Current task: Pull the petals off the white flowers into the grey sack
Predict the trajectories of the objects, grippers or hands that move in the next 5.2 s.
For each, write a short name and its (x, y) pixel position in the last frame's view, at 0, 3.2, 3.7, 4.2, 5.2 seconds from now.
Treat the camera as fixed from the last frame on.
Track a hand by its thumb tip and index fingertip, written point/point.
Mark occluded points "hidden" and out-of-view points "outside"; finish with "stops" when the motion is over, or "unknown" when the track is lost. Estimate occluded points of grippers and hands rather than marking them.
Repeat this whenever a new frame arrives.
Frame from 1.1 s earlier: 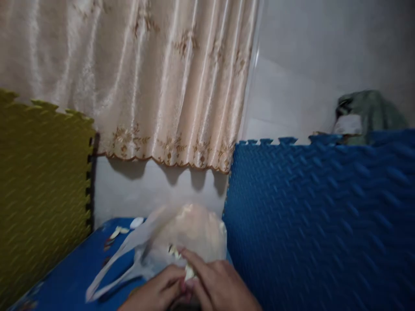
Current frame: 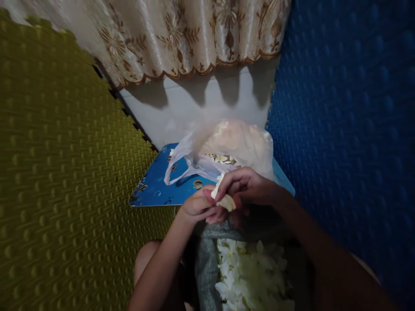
white flower: (222, 195) hidden hidden (257, 224) (276, 217)

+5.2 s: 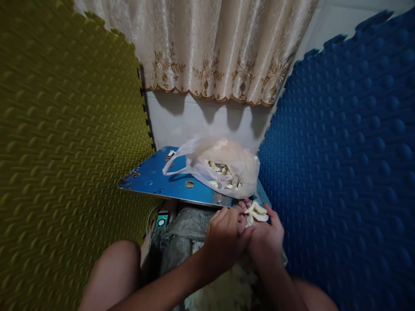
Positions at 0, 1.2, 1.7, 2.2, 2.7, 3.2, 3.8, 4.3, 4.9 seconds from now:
white flower: (255, 213) (248, 211) (251, 214) (250, 208) (245, 207) (239, 205) (247, 206) (249, 210) (243, 210)
left hand: (251, 227)/(246, 214) (240, 214)/(233, 193) (240, 213)/(253, 205) (237, 211)/(247, 204) (240, 202)/(240, 223) (237, 207)/(223, 219) (238, 199)/(227, 216) (245, 207)/(235, 224) (244, 207)/(229, 224)
right hand: (262, 204)/(249, 199) (252, 204)/(247, 194) (250, 205)/(246, 200) (248, 204)/(248, 195) (244, 207)/(242, 192) (241, 215)/(232, 204) (255, 219)/(240, 198) (244, 218)/(244, 197) (245, 209)/(237, 204)

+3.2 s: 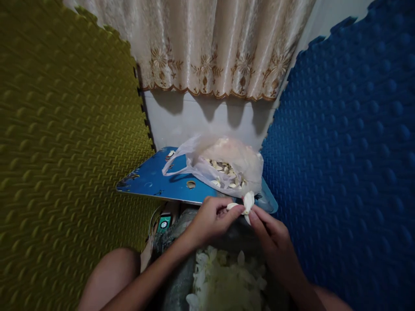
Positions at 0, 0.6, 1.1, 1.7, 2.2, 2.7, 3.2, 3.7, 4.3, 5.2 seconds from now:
white flower: (245, 206) (254, 207) (256, 211) (249, 212) (242, 214) (255, 223) (255, 236) (250, 240) (235, 214) (237, 223)
left hand: (243, 208)/(228, 221) (244, 199)/(232, 219) (252, 208)/(242, 227) (250, 208)/(235, 227) (238, 199)/(224, 222) (242, 208)/(243, 249) (257, 229)/(247, 255) (255, 241)/(241, 260) (230, 225)/(230, 224) (227, 217)/(231, 219)
right hand: (247, 217)/(238, 204) (265, 222)/(246, 198) (252, 220)/(249, 197) (253, 210)/(242, 205) (247, 235)/(239, 198) (244, 234)/(251, 210) (255, 243)/(251, 223) (258, 225)/(251, 239) (235, 213)/(229, 201) (233, 217)/(235, 217)

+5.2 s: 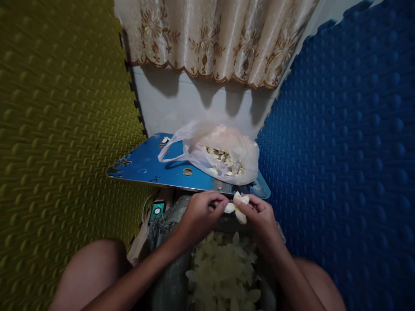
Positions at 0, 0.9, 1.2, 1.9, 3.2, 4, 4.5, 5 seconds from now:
white flower: (237, 206) (249, 204) (237, 207) (242, 205) (237, 197) (241, 207) (244, 200) (240, 205)
left hand: (227, 201)/(231, 202) (231, 184)/(228, 190) (241, 194)/(234, 190) (247, 210)/(239, 209) (242, 198)/(229, 198) (236, 199)/(236, 198) (229, 196)/(222, 193) (242, 207)/(237, 201)
right hand: (234, 201)/(235, 201) (243, 193)/(239, 192) (235, 202)/(231, 199) (249, 192)/(244, 201) (245, 195)/(240, 196) (240, 199)/(233, 205) (249, 192)/(240, 198) (242, 195)/(239, 210)

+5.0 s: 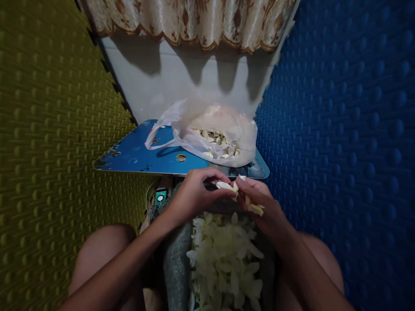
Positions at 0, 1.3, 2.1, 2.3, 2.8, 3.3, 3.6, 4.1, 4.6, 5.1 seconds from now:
white flower: (235, 187) (238, 178) (233, 187) (231, 184) (230, 192) (230, 185) (234, 188) (233, 187) (226, 189) (225, 184)
left hand: (236, 189)/(232, 183) (217, 171)/(213, 169) (234, 196)/(231, 190) (233, 190)/(228, 188) (237, 202)/(230, 215) (222, 185)/(225, 184) (230, 194)/(225, 190) (238, 200)/(219, 184) (221, 196)/(218, 190) (228, 190)/(227, 178)
right hand: (236, 177)/(234, 192) (244, 172)/(237, 178) (235, 179)/(227, 179) (231, 187)/(223, 182) (234, 208)/(216, 186) (234, 175)/(225, 181) (235, 181)/(225, 185) (234, 184)/(226, 189) (228, 185)/(221, 182) (228, 188)/(229, 173)

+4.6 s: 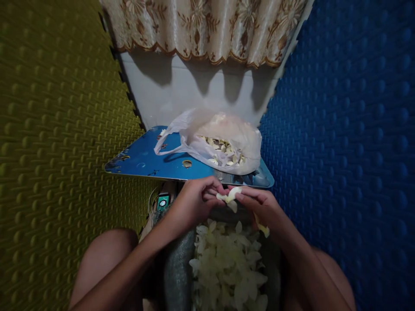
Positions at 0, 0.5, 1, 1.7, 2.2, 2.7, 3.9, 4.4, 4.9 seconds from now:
white flower: (231, 197) (231, 191) (234, 190) (234, 200) (231, 198) (241, 192) (239, 202) (234, 198) (248, 194)
left hand: (227, 203)/(224, 197) (234, 198)/(233, 185) (232, 194)/(236, 190) (227, 187)/(224, 188) (231, 191)/(222, 173) (222, 183)/(217, 171) (234, 199)/(238, 197) (234, 200)/(231, 205) (225, 190)/(222, 195)
right hand: (235, 192)/(226, 189) (234, 195)/(234, 180) (235, 191)/(233, 190) (239, 192)/(232, 194) (237, 188)/(231, 179) (250, 183)/(247, 187) (244, 190)/(236, 176) (239, 203)/(238, 186) (246, 190)/(251, 191)

